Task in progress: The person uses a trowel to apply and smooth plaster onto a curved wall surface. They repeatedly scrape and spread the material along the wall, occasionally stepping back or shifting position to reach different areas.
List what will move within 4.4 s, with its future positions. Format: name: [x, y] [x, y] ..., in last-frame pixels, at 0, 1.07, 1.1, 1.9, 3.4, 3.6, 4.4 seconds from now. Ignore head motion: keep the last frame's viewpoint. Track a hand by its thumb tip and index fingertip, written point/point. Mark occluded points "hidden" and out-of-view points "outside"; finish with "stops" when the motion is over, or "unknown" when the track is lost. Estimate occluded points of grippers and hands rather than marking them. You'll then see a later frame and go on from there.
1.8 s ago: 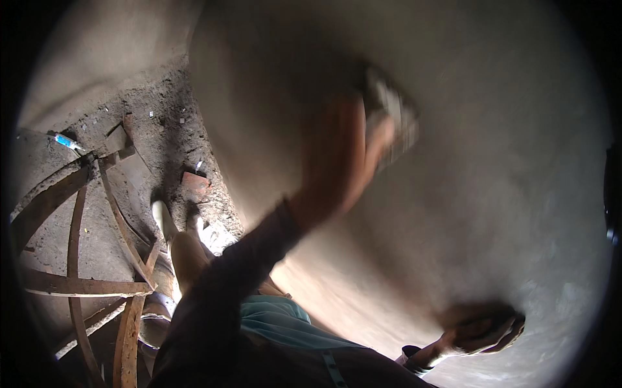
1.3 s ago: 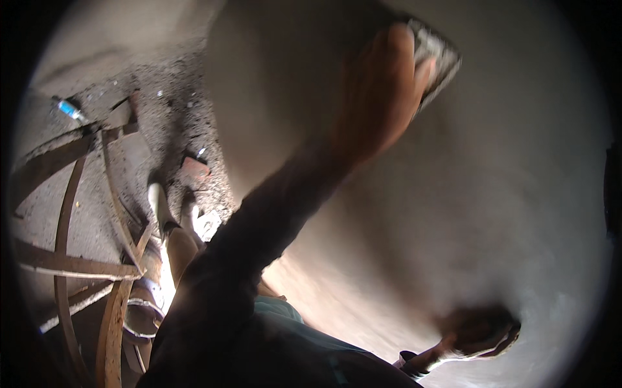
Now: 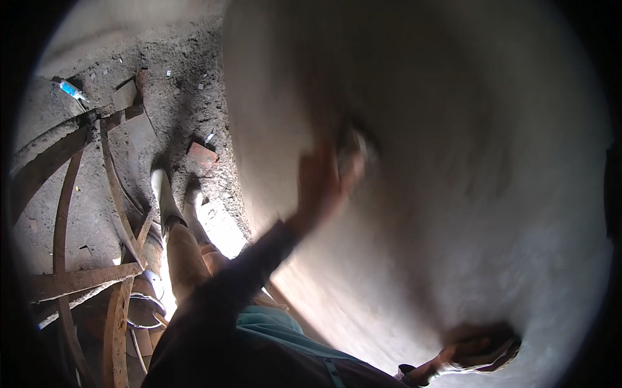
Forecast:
rectangular plastering trowel: [355, 155] [388, 185] [392, 178] [355, 29] [316, 152] [314, 93] [322, 114]
left hand: [355, 145]/[333, 131] [395, 193]/[377, 157] [399, 173]/[379, 136] [360, 32]/[329, 27] [314, 138]/[296, 130] [311, 86]/[291, 85] [320, 98]/[301, 86]
right hand: [493, 342]/[513, 338] [491, 344]/[513, 339] [491, 345]/[512, 339] [491, 329]/[520, 325] [496, 316]/[529, 312] [495, 321]/[527, 316] unknown

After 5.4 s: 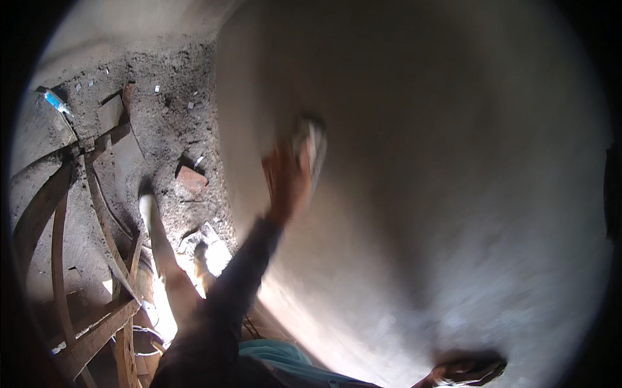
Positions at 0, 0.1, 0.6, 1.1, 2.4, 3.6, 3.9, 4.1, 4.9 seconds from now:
rectangular plastering trowel: [310, 153] [285, 107] [298, 177] [314, 204] [330, 256] [304, 254] [267, 157] [306, 257] [271, 184]
left hand: [307, 151]/[287, 148] [286, 93]/[271, 97] [296, 177]/[282, 175] [312, 199]/[295, 195] [331, 252]/[313, 236] [304, 242]/[292, 236] [270, 156]/[260, 159] [306, 249]/[294, 241] [271, 180]/[262, 183]
right hand: [483, 360]/[504, 357] [481, 360]/[502, 357] [480, 357]/[503, 352] [479, 361]/[504, 357] [483, 349]/[505, 345] [505, 351]/[510, 350] [502, 364]/[505, 360] [502, 363]/[506, 359] [508, 352]/[513, 354]

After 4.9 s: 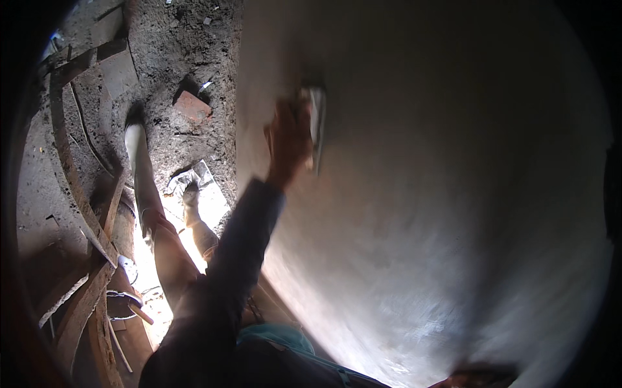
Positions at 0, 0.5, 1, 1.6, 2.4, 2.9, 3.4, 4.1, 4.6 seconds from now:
rectangular plastering trowel: [314, 126] [309, 127] [332, 151] [346, 223] [319, 21] [328, 55] [337, 154] [296, 61] [283, 89]
left hand: [317, 121]/[301, 122] [310, 120]/[295, 123] [326, 146]/[309, 142] [349, 221]/[335, 204] [326, 15]/[313, 4] [334, 48]/[312, 50] [335, 147]/[314, 142] [298, 49]/[285, 51] [285, 78]/[274, 83]
right hand: [503, 370]/[506, 373] [504, 372]/[508, 376] [503, 374]/[505, 379] [497, 377]/[501, 382] [493, 372]/[496, 376] [493, 376]/[496, 380] [510, 372]/[514, 376] [510, 371]/[516, 374] [509, 365]/[518, 368]

